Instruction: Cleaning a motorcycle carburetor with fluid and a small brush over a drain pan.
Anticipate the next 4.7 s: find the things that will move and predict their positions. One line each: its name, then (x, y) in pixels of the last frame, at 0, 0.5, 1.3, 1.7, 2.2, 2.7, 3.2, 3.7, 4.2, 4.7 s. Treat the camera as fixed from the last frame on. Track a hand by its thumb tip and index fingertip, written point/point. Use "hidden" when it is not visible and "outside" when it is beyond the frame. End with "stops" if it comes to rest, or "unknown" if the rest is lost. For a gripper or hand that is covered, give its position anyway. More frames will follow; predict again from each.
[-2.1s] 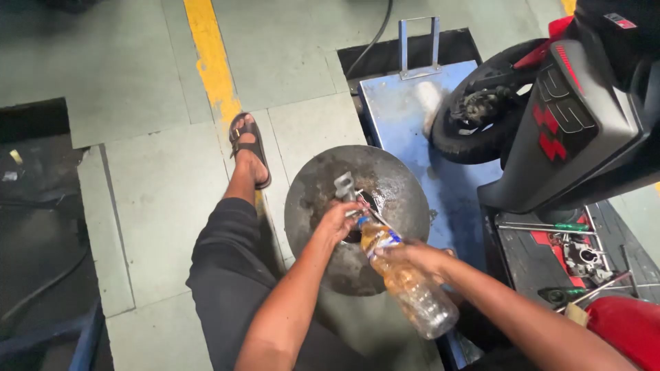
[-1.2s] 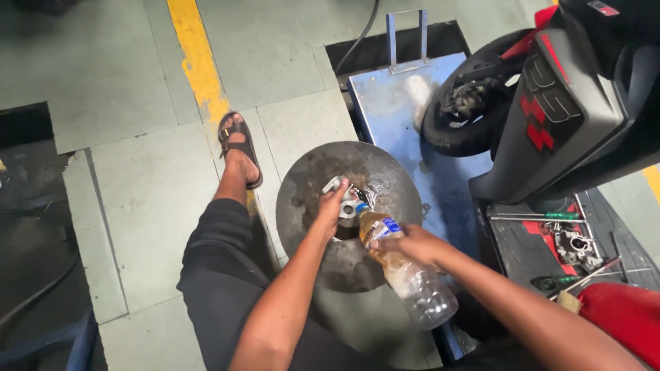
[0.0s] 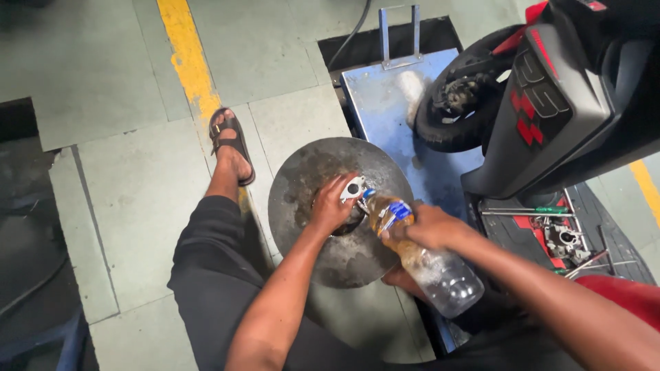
clear plastic bottle with blue cap: (425, 255) (424, 254) (424, 260) (422, 262) (427, 256) (436, 263) (437, 258) (438, 257) (442, 250) (441, 249)
left hand: (358, 198)/(354, 173) (357, 196)/(363, 189) (343, 174)/(350, 181) (345, 179)/(348, 179) (345, 181)/(345, 183) (351, 176)/(360, 180) (352, 168)/(354, 174) (362, 176)/(359, 171) (355, 199)/(364, 178) (357, 184)/(354, 168)
right hand: (385, 238)/(397, 220) (385, 239)/(406, 217) (383, 247)/(404, 221) (384, 247)/(407, 223) (390, 245)/(413, 220) (401, 247)/(423, 219) (401, 249)/(425, 214) (403, 245)/(426, 214) (411, 237)/(432, 210) (410, 236)/(429, 209)

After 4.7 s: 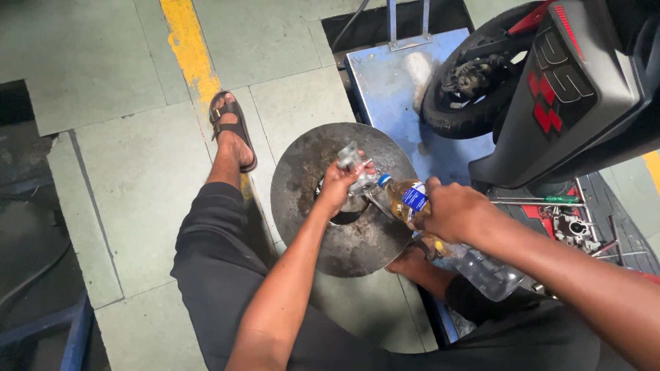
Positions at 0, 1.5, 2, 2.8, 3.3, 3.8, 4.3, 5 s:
left hand: (362, 170)/(360, 153) (350, 153)/(357, 156) (350, 156)/(357, 163) (358, 161)/(360, 157) (357, 158)/(358, 149) (361, 159)/(351, 146) (361, 159)/(355, 147) (365, 168)/(349, 152)

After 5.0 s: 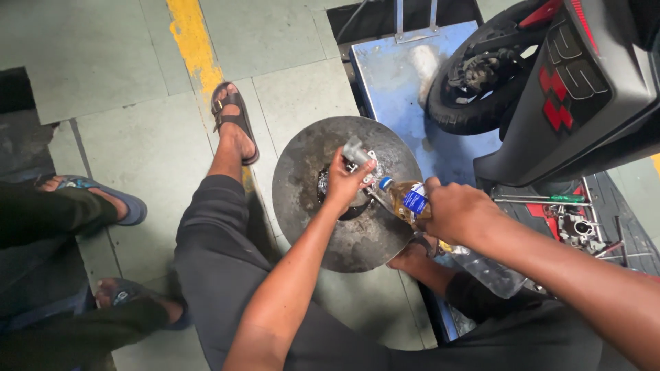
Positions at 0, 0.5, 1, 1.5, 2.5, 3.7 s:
clear plastic bottle with blue cap: (452, 236) (454, 228) (459, 227) (451, 224) (403, 234) (439, 210)
silver flanged intake pipe: (360, 159) (370, 170) (373, 169) (360, 162) (346, 163) (370, 176)
left hand: (371, 164)/(355, 147) (358, 181)/(366, 160) (369, 181)/(369, 160) (358, 150)/(368, 161) (351, 153)/(354, 158) (357, 188)/(357, 156)
right hand: (424, 227)/(438, 194) (422, 215)/(443, 184) (421, 209)/(443, 182) (420, 208)/(439, 182) (388, 235)/(411, 204) (429, 207)/(462, 176)

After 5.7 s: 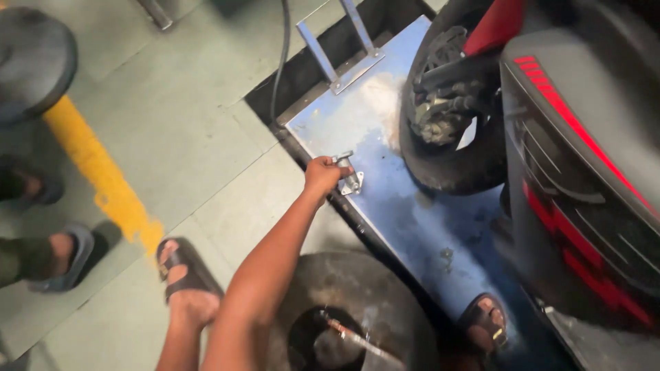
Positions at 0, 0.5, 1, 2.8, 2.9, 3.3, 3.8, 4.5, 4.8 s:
silver flanged intake pipe: (346, 173) (347, 161) (372, 216) stops
metal carburetor body: (659, 286) (659, 286) (659, 286) (547, 313) (490, 312) (354, 324) (356, 300) (353, 271) (353, 269)
left hand: (352, 170)/(344, 167) (344, 158)/(329, 159) (324, 182)/(323, 177) outside outside outside outside outside outside

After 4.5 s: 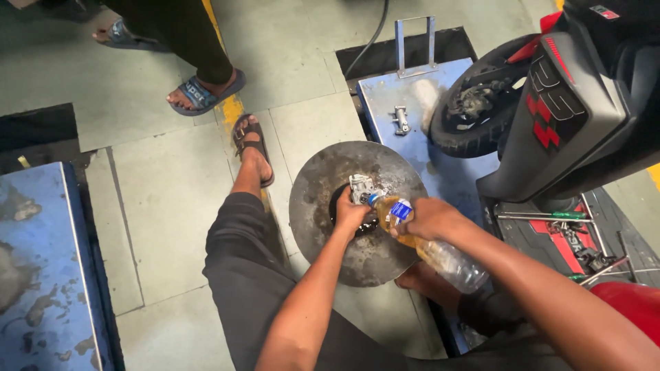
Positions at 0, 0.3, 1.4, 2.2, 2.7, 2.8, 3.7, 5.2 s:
clear plastic bottle with blue cap: (428, 240) (427, 239) (431, 231) (427, 239) (426, 234) (426, 227) (413, 224) (408, 220)
metal carburetor body: (362, 190) (361, 190) (355, 190) (358, 198) (356, 198) (354, 196) (353, 204) (350, 189)
left hand: (372, 203)/(364, 185) (371, 195)/(359, 182) (355, 192)/(359, 188) (344, 181)/(355, 185) (351, 191)/(359, 186) (351, 198)/(362, 186) (356, 201)/(359, 200) (352, 197)/(345, 184)
right hand: (393, 236)/(413, 222) (398, 234)/(415, 210) (401, 228)/(421, 200) (400, 234)/(416, 205) (406, 230)/(419, 201) (408, 229)/(420, 201) (401, 221)/(412, 201) (401, 220)/(407, 200)

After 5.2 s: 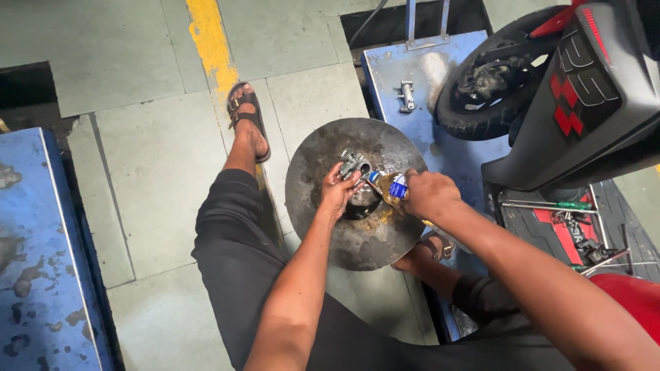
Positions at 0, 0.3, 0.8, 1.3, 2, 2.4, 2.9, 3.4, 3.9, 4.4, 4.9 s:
clear plastic bottle with blue cap: (415, 203) (416, 201) (416, 202) (415, 200) (405, 203) (417, 203) (468, 208) (452, 192) (461, 186) stops
left hand: (356, 175)/(350, 161) (358, 176)/(355, 166) (360, 173)/(352, 160) (359, 174)/(354, 162) (341, 158)/(357, 165) (349, 159)/(369, 169) (350, 159)/(366, 166) (345, 164)/(355, 158) (348, 171)/(354, 165) (347, 167)/(352, 168) (354, 174)/(356, 172)
right hand: (407, 202)/(415, 182) (407, 198)/(415, 180) (404, 199)/(415, 181) (398, 197)/(412, 176) (397, 204)/(406, 184) (407, 218)/(425, 193) (460, 211)/(487, 195) (447, 198)/(473, 198) (412, 209)/(419, 203) (390, 192)/(390, 183) (401, 194)/(391, 183)

